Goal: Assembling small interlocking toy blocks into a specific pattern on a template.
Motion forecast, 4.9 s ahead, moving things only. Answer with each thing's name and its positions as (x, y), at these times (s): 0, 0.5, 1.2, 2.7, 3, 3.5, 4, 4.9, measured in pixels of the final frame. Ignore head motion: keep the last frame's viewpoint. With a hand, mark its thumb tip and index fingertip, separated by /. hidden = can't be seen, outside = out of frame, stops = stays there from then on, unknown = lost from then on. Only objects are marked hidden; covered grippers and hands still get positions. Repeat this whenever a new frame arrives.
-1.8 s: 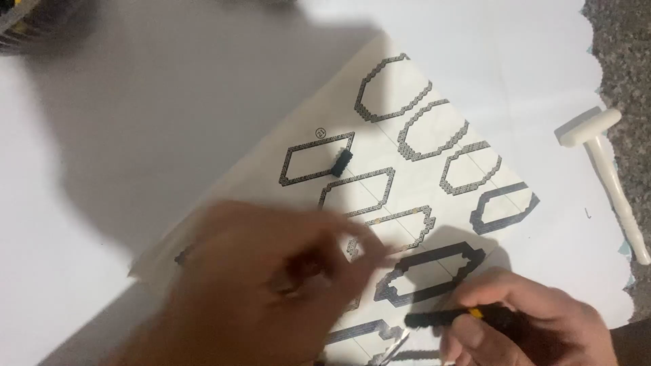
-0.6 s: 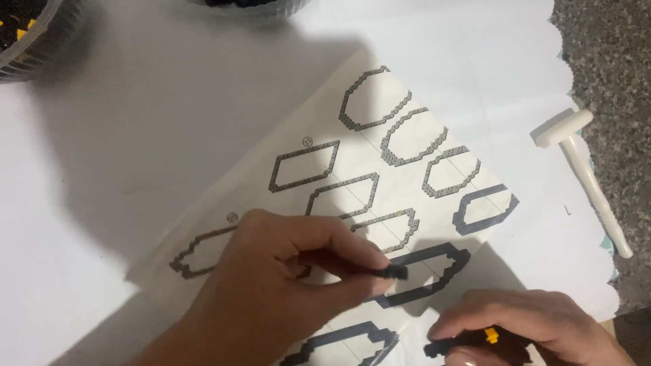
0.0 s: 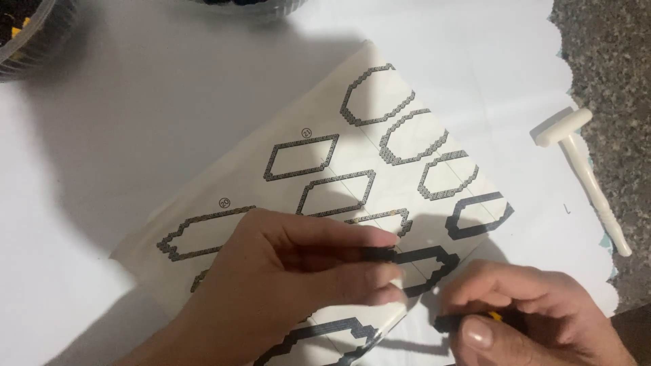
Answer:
black and yellow block frame: (493, 321) (480, 293) (478, 296) (473, 295) (468, 294) stops
black rectangular brick: (378, 254) (403, 272) (403, 286) (405, 286) (406, 286) hidden hidden hidden
left hand: (385, 260)/(403, 242) (388, 274)/(404, 265) (397, 279)/(407, 264) (394, 278)/(403, 265) (393, 281)/(405, 264) stops
right hand: (459, 315)/(445, 310) (444, 287)/(431, 285) (440, 293)/(429, 293) (435, 290)/(422, 299) (429, 287)/(411, 297) (429, 286)/(413, 297) (432, 290)/(417, 290) (427, 293)/(412, 295)

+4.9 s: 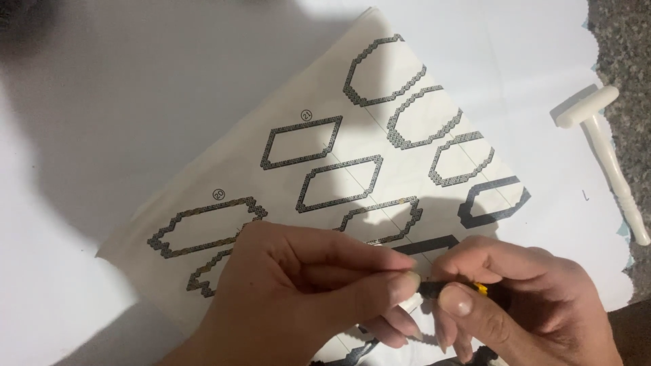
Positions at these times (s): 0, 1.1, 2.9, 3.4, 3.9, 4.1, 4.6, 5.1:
black and yellow block frame: (484, 292) (478, 289) (438, 328) (426, 292) (416, 288) (419, 289) (441, 341) (493, 349)
left hand: (410, 283)/(419, 266) (408, 285)/(418, 270) outside (418, 342)/(392, 344) (401, 347)/(387, 344) (413, 347)/(380, 356) outside/(413, 365) outside/(458, 362)
right hand: (442, 291)/(424, 292) (429, 287)/(411, 292) outside/(526, 364) (548, 360)/outside (553, 360)/outside (557, 359)/outside (560, 365)/outside (528, 356)/(488, 338)

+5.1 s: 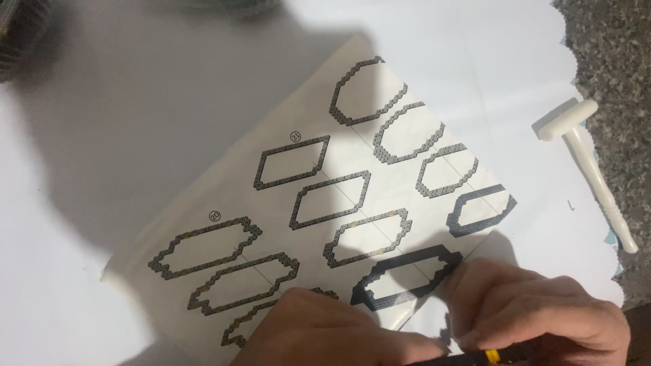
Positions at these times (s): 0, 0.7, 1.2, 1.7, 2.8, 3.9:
black and yellow block frame: (473, 358) (446, 343) (452, 330) (426, 258) stops
left hand: outside (397, 351)/(427, 357) (423, 342)/(412, 316) (413, 265)/(384, 286) (308, 239)/(312, 258) (346, 253)/(336, 223)
right hand: (503, 364)/(471, 347) (460, 346)/(455, 331) (468, 330)/(472, 315) (536, 238)/(538, 206) outside unknown

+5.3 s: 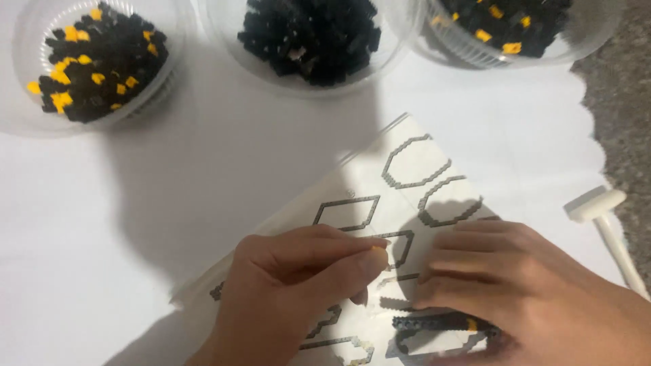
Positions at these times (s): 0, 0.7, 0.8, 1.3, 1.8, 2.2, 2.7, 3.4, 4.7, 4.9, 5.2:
black and yellow block frame: (458, 330) (477, 328) (482, 331) (474, 338) (470, 339) (469, 336) (470, 337) (470, 337) (464, 338) (459, 337) (450, 259)
small yellow block: (378, 250) (388, 264) (395, 272) (400, 282) (394, 278) (390, 270) (391, 272) (390, 273) hidden hidden hidden
left hand: (377, 264)/(384, 258) (385, 272)/(396, 269) (393, 280)/(404, 280) (395, 291)/(404, 305) (396, 292)/(406, 300) (383, 267)/(396, 299) (381, 271)/(401, 290) (382, 273)/(397, 296) (382, 268)/(380, 287) (379, 272)/(371, 290) (378, 255)/(357, 267)
right hand: (407, 359)/(412, 310) (454, 274)/(427, 279) (447, 289)/(423, 299) (431, 281)/(429, 304) (423, 276)/(423, 301) (415, 270)/(419, 298) (419, 273)/(426, 300) (416, 275)/(423, 301) (421, 258)/(403, 282) (413, 284)/(404, 284) (431, 269)/(431, 265)

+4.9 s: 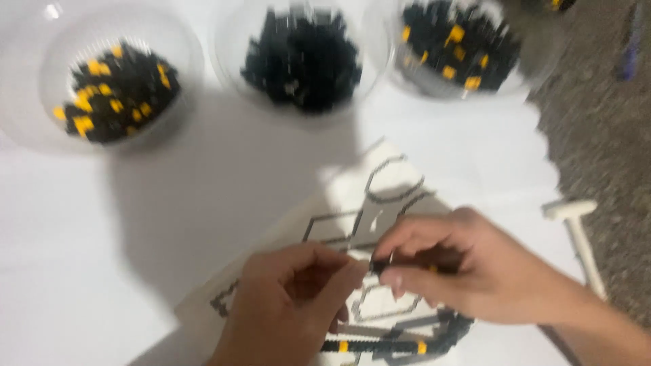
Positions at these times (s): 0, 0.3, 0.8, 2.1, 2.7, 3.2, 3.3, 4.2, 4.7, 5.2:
black and yellow block frame: (432, 330) (429, 262) (431, 245) (400, 296) (388, 299) (402, 294) (405, 299) (396, 307) (391, 307) (418, 271)
small yellow block: hidden hidden hidden (362, 256) (365, 251) (367, 247) (370, 251) (358, 256) (353, 256) (384, 226)
small black brick: hidden hidden hidden (382, 230) (375, 243) hidden hidden hidden hidden hidden
left hand: (360, 270)/(353, 286) (359, 254)/(341, 267) (351, 220)/(342, 230) (356, 254)/(360, 272) (354, 247)/(368, 235) (349, 247)/(366, 241) (344, 241)/(362, 243) (349, 243)/(366, 267) (350, 243)/(364, 274) (308, 209)/(341, 228)
right hand: (386, 276)/(379, 276) (398, 260)/(400, 258) (479, 43)/(475, 48) (396, 235)/(375, 229) (365, 255)/(367, 244) (373, 263)/(369, 243) (379, 262)/(367, 246) (374, 267)/(366, 257) (365, 264)/(363, 257) (391, 249)/(389, 228)

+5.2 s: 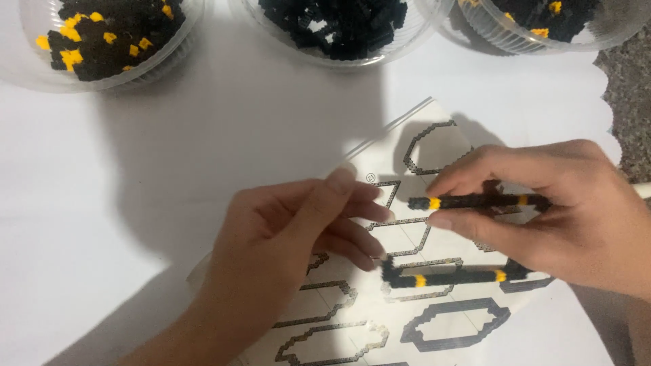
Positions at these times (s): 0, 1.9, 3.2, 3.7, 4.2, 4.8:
black and yellow block frame: (473, 259) (469, 233) (495, 335) stops
small yellow block: (434, 203) (425, 229) (434, 253) stops
left hand: (347, 178)/(381, 203) (393, 240)/(378, 194) (350, 169)/(339, 192) (334, 166)/(327, 184) (375, 216)/(414, 222) (393, 230)/(409, 230)
right hand: (437, 230)/(436, 206) (416, 239)/(435, 234) outside unknown

